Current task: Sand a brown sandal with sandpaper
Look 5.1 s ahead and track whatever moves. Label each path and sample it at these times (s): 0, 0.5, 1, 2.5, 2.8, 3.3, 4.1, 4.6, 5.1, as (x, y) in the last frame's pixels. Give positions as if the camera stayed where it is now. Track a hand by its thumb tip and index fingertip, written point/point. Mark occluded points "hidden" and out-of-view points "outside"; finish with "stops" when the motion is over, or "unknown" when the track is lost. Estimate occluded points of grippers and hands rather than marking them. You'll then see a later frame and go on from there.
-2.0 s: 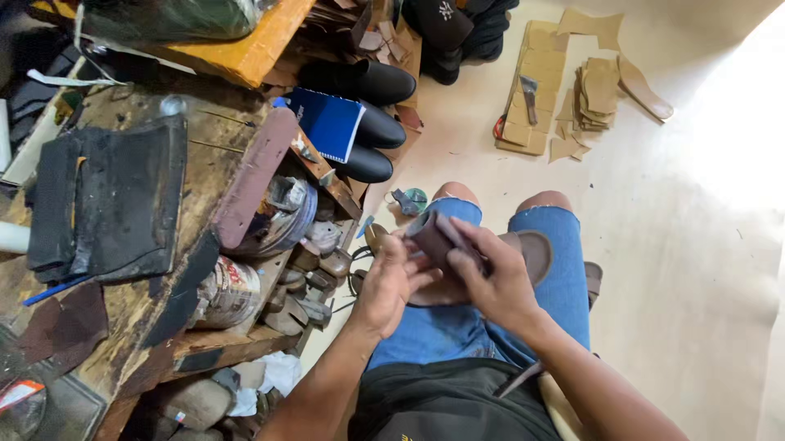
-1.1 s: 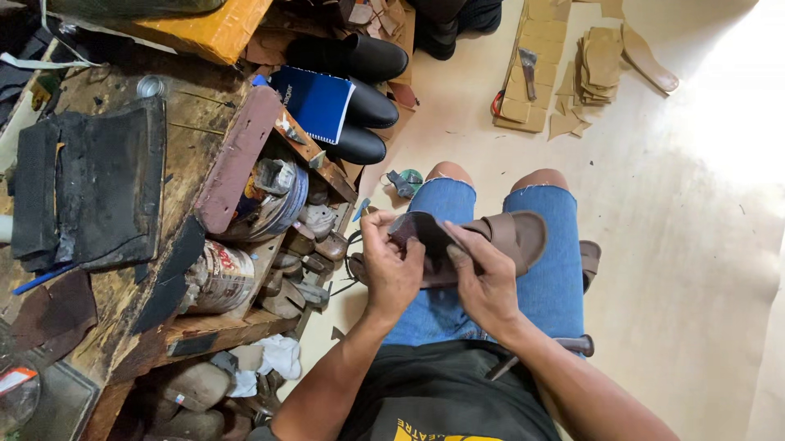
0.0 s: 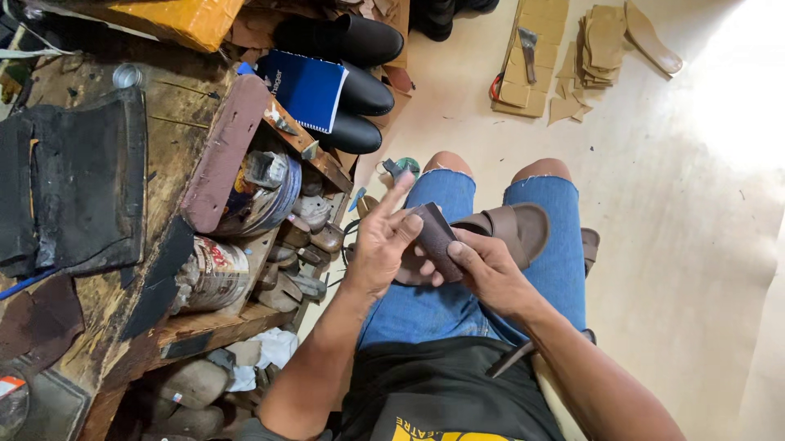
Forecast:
brown sandal: (466, 247) (466, 247) (440, 217) (432, 262) (436, 268) (432, 261) (435, 258) (441, 252) (444, 243)
rolled dark sandpaper: (438, 241) (500, 224) (547, 229) (444, 244) (461, 228) (469, 229) (454, 256) (472, 287) (459, 276)
left hand: (414, 214)/(403, 172) (464, 250)/(447, 229) (454, 246)/(454, 233) (414, 248)/(420, 249) (409, 259)/(418, 258) (414, 248)/(436, 262) (412, 241)/(417, 242) (422, 236)/(427, 236) (428, 234)/(430, 234)
right hand: (449, 242)/(425, 228) (508, 219)/(493, 206) (554, 238)/(552, 206) (457, 249)/(445, 225) (467, 239)/(459, 208) (467, 243)/(465, 207) (453, 273)/(452, 237) (462, 299)/(460, 266) (457, 293)/(459, 257)

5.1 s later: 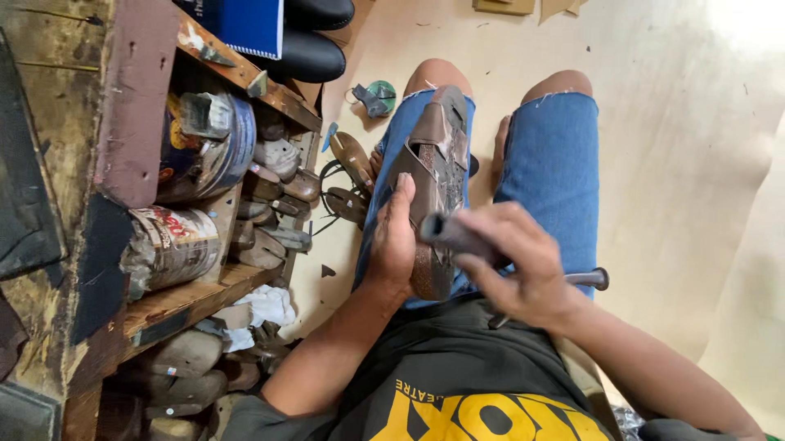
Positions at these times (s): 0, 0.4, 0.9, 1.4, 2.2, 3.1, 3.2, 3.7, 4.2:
brown sandal: (437, 192) (439, 191) (437, 192) (433, 197) (434, 195) (437, 193) (437, 193) (435, 196) (418, 226)
rolled dark sandpaper: (459, 236) (453, 247) (476, 229) (454, 182) (456, 192) (469, 220) (454, 247) (461, 175) (443, 216)
left hand: (417, 182)/(418, 180) (411, 179)/(417, 179) (408, 180)/(412, 180) (404, 180)/(421, 183) (405, 181)/(406, 180) (413, 178)/(415, 177) (414, 181)/(419, 179) (423, 164)/(415, 160) (384, 181)/(398, 146)
right hand: (458, 255)/(458, 215) (453, 262)/(453, 228) (479, 237)/(473, 213) (466, 185)/(450, 171) (453, 212)/(451, 168) (477, 231)/(462, 217) (476, 255)/(448, 246) (469, 182)/(456, 153) (448, 230)/(442, 186)

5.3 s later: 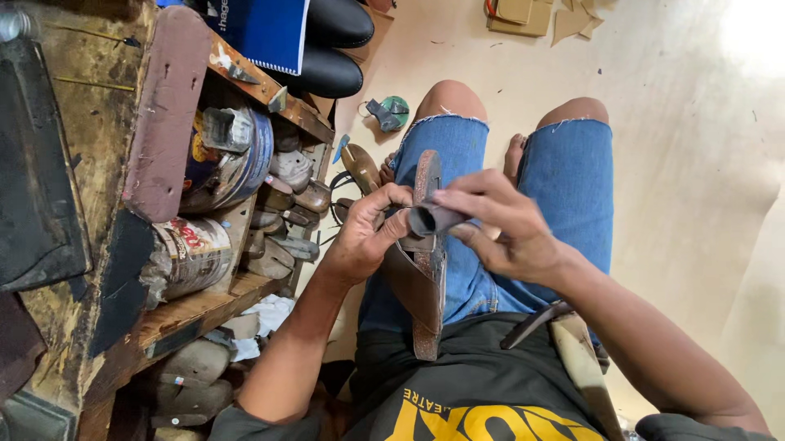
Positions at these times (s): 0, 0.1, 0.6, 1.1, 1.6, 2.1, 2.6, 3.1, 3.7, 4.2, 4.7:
brown sandal: (421, 255) (421, 255) (420, 257) (426, 267) (431, 268) stops
rolled dark sandpaper: (438, 218) (448, 203) (468, 183) (467, 244) (464, 239) (457, 255) (458, 252) (466, 197) (458, 206) (460, 203) (454, 253)
right hand: (448, 224)/(436, 194) (460, 212)/(445, 181) (467, 206)/(463, 155) (468, 262)/(462, 226) (465, 256)/(467, 218) (470, 256)/(461, 240) (475, 261)/(455, 249) (479, 203)/(467, 184) (464, 224)/(455, 186) (460, 223)/(454, 181) (464, 267)/(456, 238)

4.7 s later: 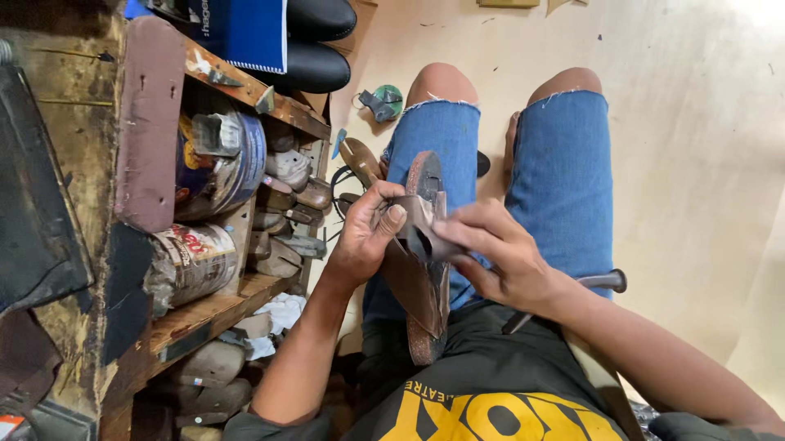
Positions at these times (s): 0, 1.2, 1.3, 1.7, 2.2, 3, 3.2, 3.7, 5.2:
brown sandal: (422, 257) (412, 262) (409, 261) (363, 218) (404, 294) (425, 266) (427, 267) (424, 268) (435, 268)
rolled dark sandpaper: (434, 243) (430, 216) (432, 237) (453, 191) (456, 203) (447, 251) (418, 286) (444, 242) (442, 207)
left hand: (397, 208)/(404, 198) (374, 207)/(384, 201) (371, 212)/(380, 204) (330, 214)/(334, 198) (390, 263)/(405, 234) (378, 202)/(400, 190) (393, 197)/(394, 182) (396, 195)/(393, 172) (417, 197)/(416, 172)
right hand: (446, 256)/(435, 228) (431, 238)/(420, 196) (432, 260)/(420, 223) (456, 206)/(457, 147) (463, 211)/(450, 177) (450, 270)/(444, 230) (435, 294)/(419, 270) (458, 243)/(442, 236) (464, 209)/(439, 188)

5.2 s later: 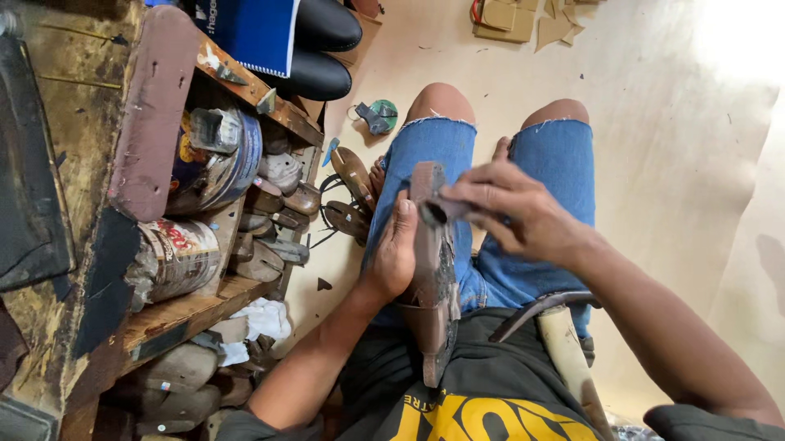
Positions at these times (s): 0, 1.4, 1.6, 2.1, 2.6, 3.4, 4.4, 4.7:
brown sandal: (430, 272) (427, 274) (427, 274) (426, 271) (426, 271) (412, 237) (408, 187) (411, 186)
rolled dark sandpaper: (446, 211) (432, 234) (442, 204) (447, 280) (437, 225) (447, 218) (439, 256) (440, 245)
left hand: (419, 201)/(417, 179) (401, 197)/(398, 182) (401, 203)/(397, 191) (399, 189)/(394, 181) (401, 196)/(396, 188) (420, 294)/(396, 217) (429, 228)/(417, 187) (426, 223)/(415, 185)
right hand: (466, 214)/(445, 192) (448, 236)/(426, 233) (459, 208)/(441, 190) (461, 291)/(441, 277) (454, 226)/(433, 216) (444, 230)/(441, 196) (456, 257)/(439, 239) (456, 247)/(439, 229)

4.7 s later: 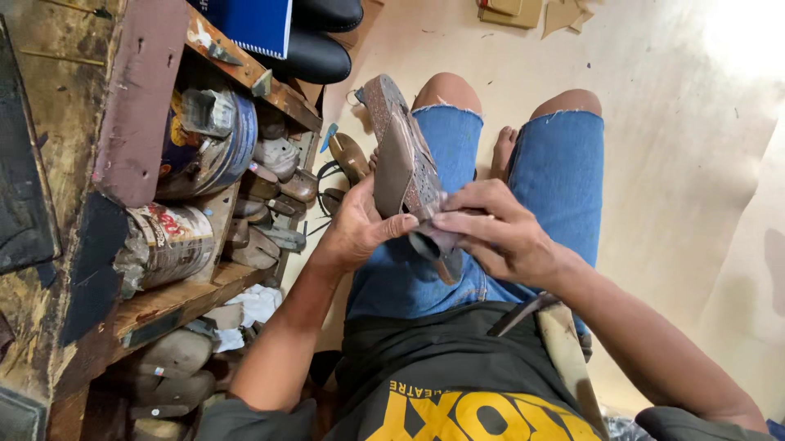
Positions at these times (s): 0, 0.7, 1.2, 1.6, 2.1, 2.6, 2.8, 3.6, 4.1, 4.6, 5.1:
rolled dark sandpaper: (435, 238) (447, 218) (446, 236) (450, 251) (480, 225) (454, 252) (456, 217) (443, 244) (454, 190) (445, 201) (442, 222)
left hand: (422, 214)/(411, 173) (433, 224)/(421, 178) (436, 218)/(421, 172) (441, 214)/(422, 166) (439, 214)/(420, 165) (432, 207)/(414, 160) (428, 211)/(412, 158) (422, 207)/(410, 157) (421, 216)/(410, 167) (416, 217)/(408, 171) (412, 219)/(402, 170)
right hand: (452, 240)/(435, 220) (465, 222)/(443, 198) (464, 244)/(443, 218) (469, 256)/(453, 236) (491, 229)/(477, 217) (470, 249)/(452, 236) (474, 224)/(460, 198) (462, 236)/(440, 233) (463, 203)/(456, 168) (458, 211)/(441, 182) (450, 241)/(434, 204)

